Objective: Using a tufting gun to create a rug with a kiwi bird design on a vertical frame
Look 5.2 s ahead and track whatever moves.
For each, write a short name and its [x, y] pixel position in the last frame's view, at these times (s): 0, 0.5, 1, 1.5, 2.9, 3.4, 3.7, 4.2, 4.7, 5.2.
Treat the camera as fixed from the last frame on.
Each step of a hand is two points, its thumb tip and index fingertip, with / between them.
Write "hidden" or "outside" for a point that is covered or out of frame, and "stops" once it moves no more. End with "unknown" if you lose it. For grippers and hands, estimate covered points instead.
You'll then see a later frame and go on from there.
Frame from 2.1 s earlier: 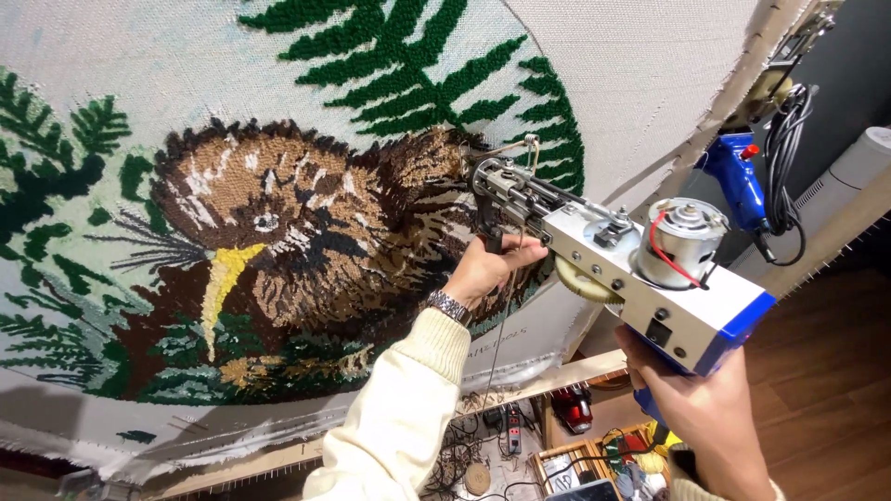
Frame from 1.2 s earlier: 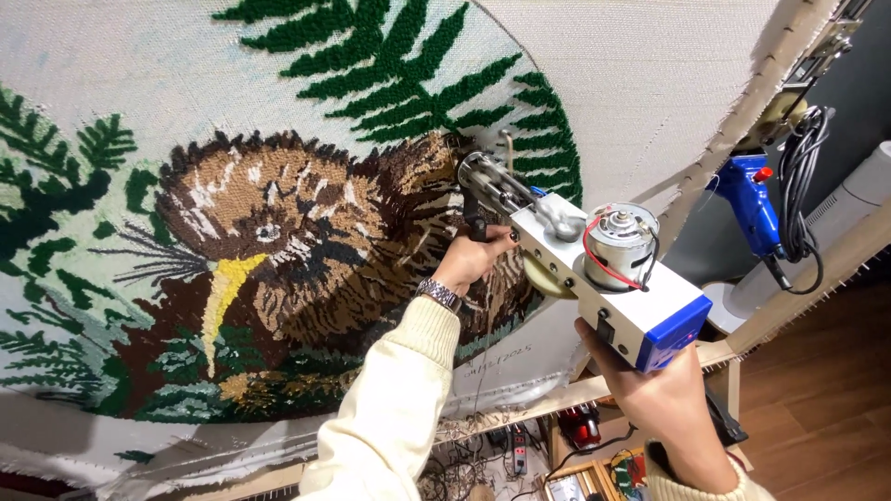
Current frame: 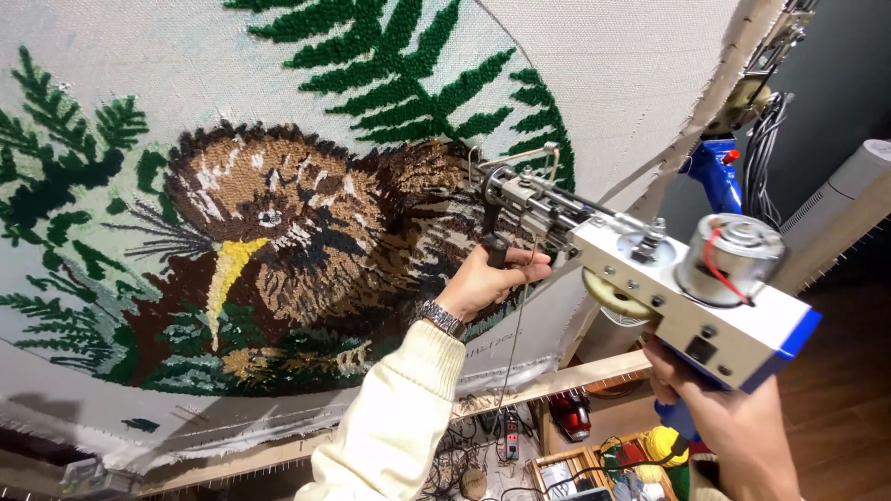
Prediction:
white and blue tufting gun: [640, 274] [601, 261] [562, 254] [557, 263] [662, 284] [479, 307] [389, 309] [368, 316] [368, 316] [375, 324]
left hand: [545, 270]/[550, 263] [528, 257]/[529, 249] [506, 237]/[452, 227] [501, 234]/[501, 235] [526, 265]/[540, 256] [401, 314]/[406, 311] [337, 338]/[340, 335] [315, 341]/[317, 356] [311, 341]/[314, 360] [315, 352]/[316, 371]
right hand: [655, 357]/[662, 317] [618, 355]/[645, 313] [550, 327]/[575, 297] [540, 322]/[571, 272] [662, 370]/[683, 370] [664, 282]/[544, 271] [462, 198]/[460, 190] [455, 169]/[461, 164] [446, 186]/[451, 175] [457, 180]/[458, 185]

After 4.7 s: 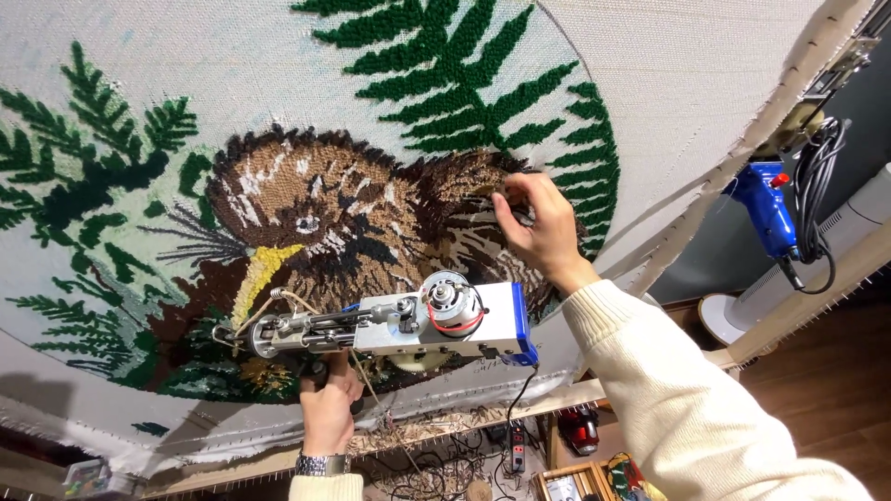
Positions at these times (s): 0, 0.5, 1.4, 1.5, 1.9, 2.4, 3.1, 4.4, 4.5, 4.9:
white and blue tufting gun: [400, 327] [406, 335] [425, 345] [428, 349] [415, 388] [416, 420] [423, 438] [419, 400] [418, 402] [422, 394]
left hand: [342, 352]/[344, 371] [344, 363]/[346, 383] [358, 379]/[358, 379] [363, 382]/[372, 385] [350, 425]/[351, 442] [352, 459]/[355, 491] [365, 483]/outside [350, 422]/[345, 444] [346, 427]/[340, 442] [351, 409]/[344, 417]
right hand: [496, 198]/[501, 187] [506, 192]/[506, 196] [506, 255]/[501, 233] [496, 236]/[485, 225] [528, 175]/[522, 159] [493, 181]/[489, 172] [493, 191]/[495, 191] [496, 175]/[500, 160] [492, 179]/[494, 168] [498, 177]/[502, 161]

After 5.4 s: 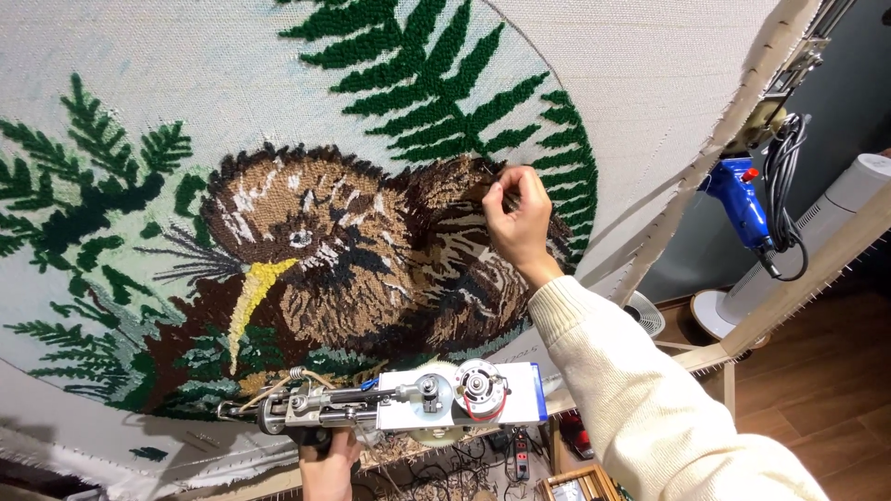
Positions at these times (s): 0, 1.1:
right hand: [497, 186]/[498, 192] [478, 184]/[487, 176]

